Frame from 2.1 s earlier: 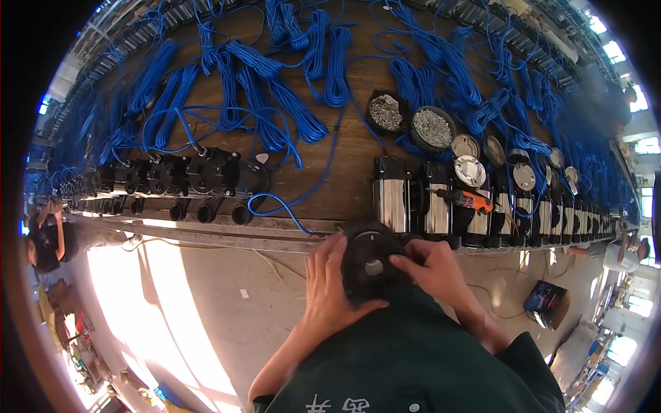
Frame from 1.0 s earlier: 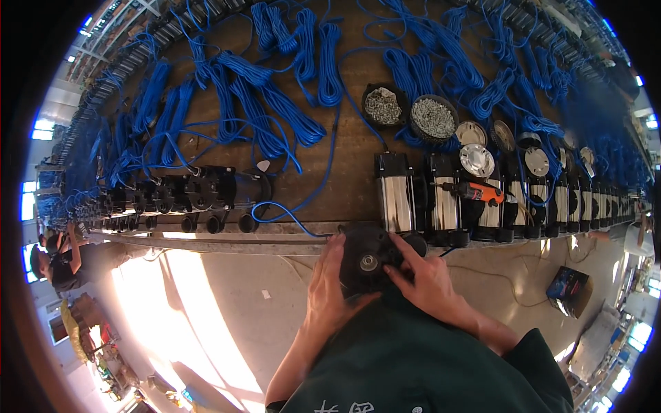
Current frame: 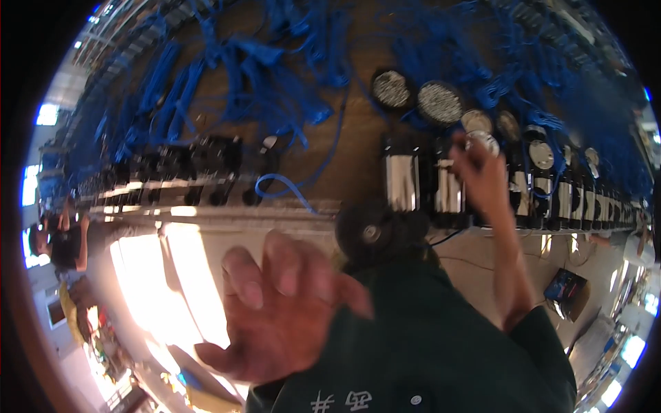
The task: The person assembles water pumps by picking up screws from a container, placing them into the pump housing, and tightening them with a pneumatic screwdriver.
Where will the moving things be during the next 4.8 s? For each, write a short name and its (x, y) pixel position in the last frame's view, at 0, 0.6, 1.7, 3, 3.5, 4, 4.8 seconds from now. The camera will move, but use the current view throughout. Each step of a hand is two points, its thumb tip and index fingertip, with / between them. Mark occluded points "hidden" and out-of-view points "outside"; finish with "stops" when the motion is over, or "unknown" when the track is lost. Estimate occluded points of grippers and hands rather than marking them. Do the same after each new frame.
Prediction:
orange pneumatic screwdriver: (482, 177) (482, 177) (484, 179) (550, 281) (543, 271) (463, 202) (453, 199)
black pump housing cover: (372, 233) (372, 233) (372, 233) (372, 233) (372, 233) (372, 233) (384, 228)
handful of silver screws: hidden hidden (449, 110) (398, 251) (387, 230) hidden hidden
left hand: (203, 352)/(258, 293) outside (449, 87)/(463, 107) (396, 255)/(403, 253) (374, 221)/(384, 225) (383, 179)/(373, 186) (366, 238)/(355, 237)
right hand: (454, 152)/(457, 142) (436, 110)/(439, 103) (476, 173)/(472, 178) (540, 276)/(542, 227) (522, 265)/(526, 211) (421, 191)/(423, 166) (412, 196)/(413, 172)

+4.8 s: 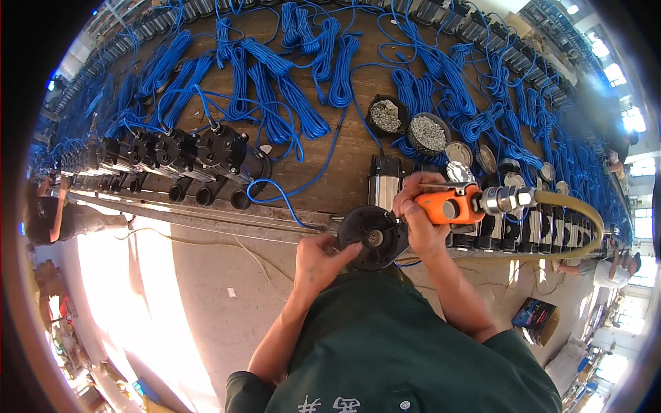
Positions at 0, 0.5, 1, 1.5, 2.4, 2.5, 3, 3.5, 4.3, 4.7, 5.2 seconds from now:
orange pneumatic screwdriver: (444, 205) (462, 224) (492, 248) (486, 264) (485, 274) (485, 275) (483, 273) (483, 274) (450, 282) (462, 284) (512, 263)
handful of silver screws: hidden hidden (348, 275) (365, 273) (363, 277) (364, 277) (365, 275) (374, 268) hidden hidden (393, 260)
left hand: (355, 247)/(343, 247) (353, 241)/(345, 242) (342, 258)/(351, 248) (357, 253)/(368, 245) (354, 259)/(366, 250) (354, 259)/(366, 251) (354, 257)/(365, 246) (366, 257)/(375, 251) (335, 248)/(333, 240) (351, 252)/(353, 247) (384, 259)/(389, 253)
right hand: (407, 204)/(409, 182) (430, 217)/(436, 196) (460, 248)/(464, 226) (451, 271)/(460, 248) (456, 279)/(461, 257) (456, 280)/(461, 257) (457, 279)/(458, 256) (455, 279)/(460, 257) (411, 283)/(417, 269) (423, 280)/(428, 266) (498, 271)/(494, 247)

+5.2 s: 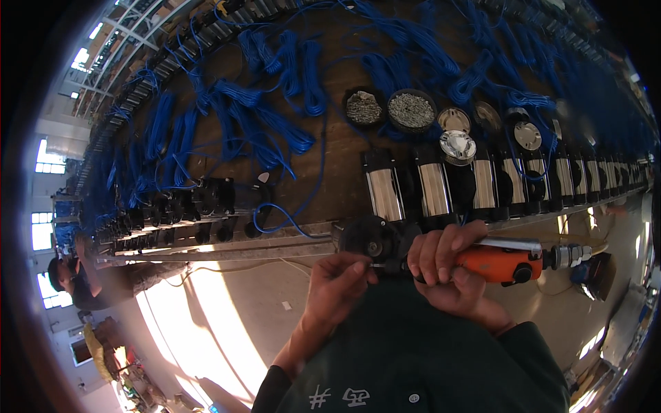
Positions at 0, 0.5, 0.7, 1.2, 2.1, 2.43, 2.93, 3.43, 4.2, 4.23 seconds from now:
orange pneumatic screwdriver: (485, 261) (437, 229) (423, 233) (467, 247) (499, 266) (506, 266) (500, 267) (506, 281) (451, 293) (452, 292)
handful of silver screws: (371, 265) (355, 250) (349, 245) (336, 231) (371, 238) (375, 239) (371, 242) (382, 252) (341, 242) (340, 241)
left hand: (359, 267)/(367, 259) (352, 213)/(356, 228) (334, 213)/(343, 208) (328, 227)/(338, 222) (358, 227)/(368, 232) (360, 226)/(372, 226) (360, 228)/(368, 234) (379, 239)/(384, 246) (344, 240)/(352, 225) (339, 240)/(348, 226)
right hand: (463, 275)/(457, 244) (398, 224)/(404, 215) (377, 231)/(380, 218) (424, 246)/(425, 212) (463, 263)/(473, 232) (473, 262)/(481, 233) (463, 264)/(477, 239) (472, 283)/(479, 257) (419, 283)/(427, 271) (419, 282)/(426, 270)

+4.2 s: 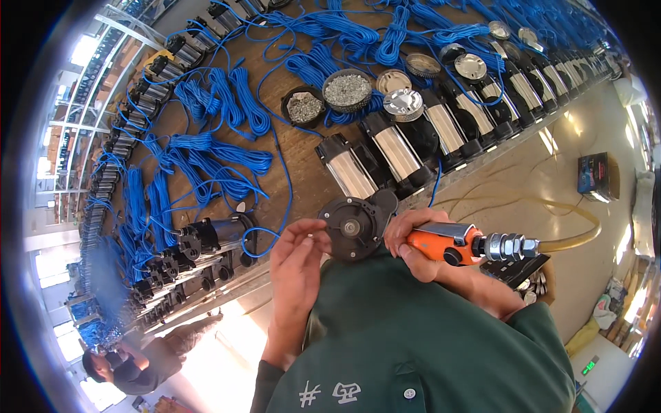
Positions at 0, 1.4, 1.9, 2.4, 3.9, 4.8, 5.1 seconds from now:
orange pneumatic screwdriver: (439, 243) (470, 225) (489, 210) (468, 196) (411, 221) (410, 243) (479, 213)
handful of silver screws: (312, 236) (353, 240) (370, 239) hidden (344, 256) hidden hidden
left hand: (310, 235)/(314, 220) (341, 241)/(351, 237) (358, 239)/(367, 234) (378, 243)/(371, 213) (338, 257)/(342, 251) (325, 244)/(310, 233) (388, 130)/(378, 93)
right hand: (402, 246)/(402, 231) (425, 238)/(423, 209) (465, 223)/(456, 197) (439, 203)/(436, 179) (377, 243)/(371, 216) (369, 249)/(353, 228) (438, 216)/(442, 191)

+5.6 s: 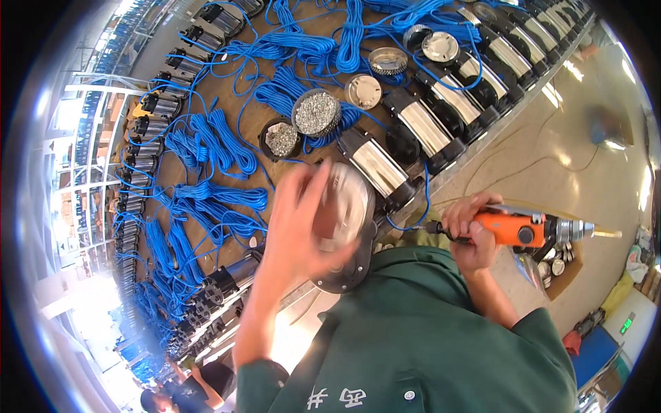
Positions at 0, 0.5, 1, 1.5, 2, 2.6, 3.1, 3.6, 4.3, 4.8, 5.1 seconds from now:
orange pneumatic screwdriver: (501, 228) (471, 236) (493, 236) (515, 231) (501, 203) (497, 207) (499, 208) (459, 196) (404, 240) (435, 233) (439, 229)
round steel strainer cover: (339, 210) (340, 262) stops
few small silver screws: hidden hidden hidden hidden (279, 143) (278, 141) (278, 162) (281, 203) (313, 242) (328, 242) (333, 243)
left hand: (350, 234)/(332, 164) (354, 286)/(331, 241) (325, 240)/(296, 207) (292, 138)/(291, 130) (270, 142)/(276, 139) (273, 138)/(274, 133) (289, 144)/(287, 143) (272, 197)/(284, 197) (303, 247)/(310, 243) (314, 245)/(319, 238) (317, 243)/(324, 239)
right hand: (472, 226)/(474, 203) (439, 241)/(438, 217) (460, 238)/(461, 217) (489, 227)/(490, 210) (475, 206)/(473, 187) (468, 211)/(467, 191) (472, 214)/(471, 196) (411, 203)/(413, 167) (356, 250)/(345, 215) (388, 242)/(378, 208) (393, 239)/(384, 207)

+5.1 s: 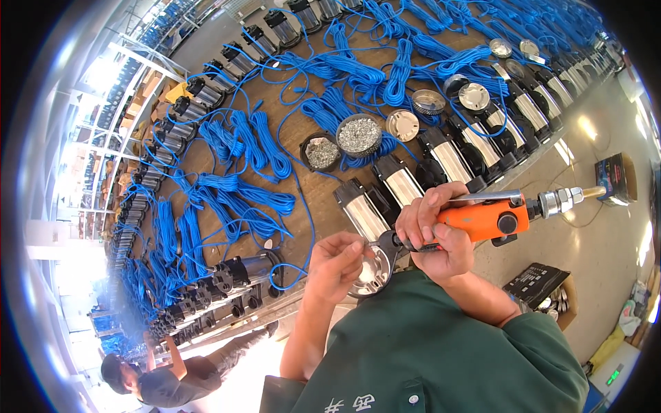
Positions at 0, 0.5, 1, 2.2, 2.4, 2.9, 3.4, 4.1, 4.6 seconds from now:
orange pneumatic screwdriver: (475, 222) (441, 226) (408, 219) (426, 229) (411, 250) (402, 264) (407, 270) (399, 284) (390, 276)
few small silver screws: (369, 245) hidden hidden hidden (319, 305) (345, 290) (352, 289) (356, 290) hidden
left hand: (355, 242)/(360, 240) (365, 270)/(375, 243) (361, 280)/(334, 266) (304, 292)/(305, 282) (304, 293)/(313, 284) (330, 287)/(343, 290) (338, 285)/(345, 288) (343, 284)/(352, 291) (324, 270)/(337, 262)
right hand: (440, 228)/(436, 203) (406, 237)/(406, 215) (377, 239)/(368, 221) (383, 243)/(379, 215) (380, 264)/(371, 235) (370, 282)/(364, 259) (379, 285)/(375, 262) (377, 299)/(375, 273) (360, 281)/(356, 265)

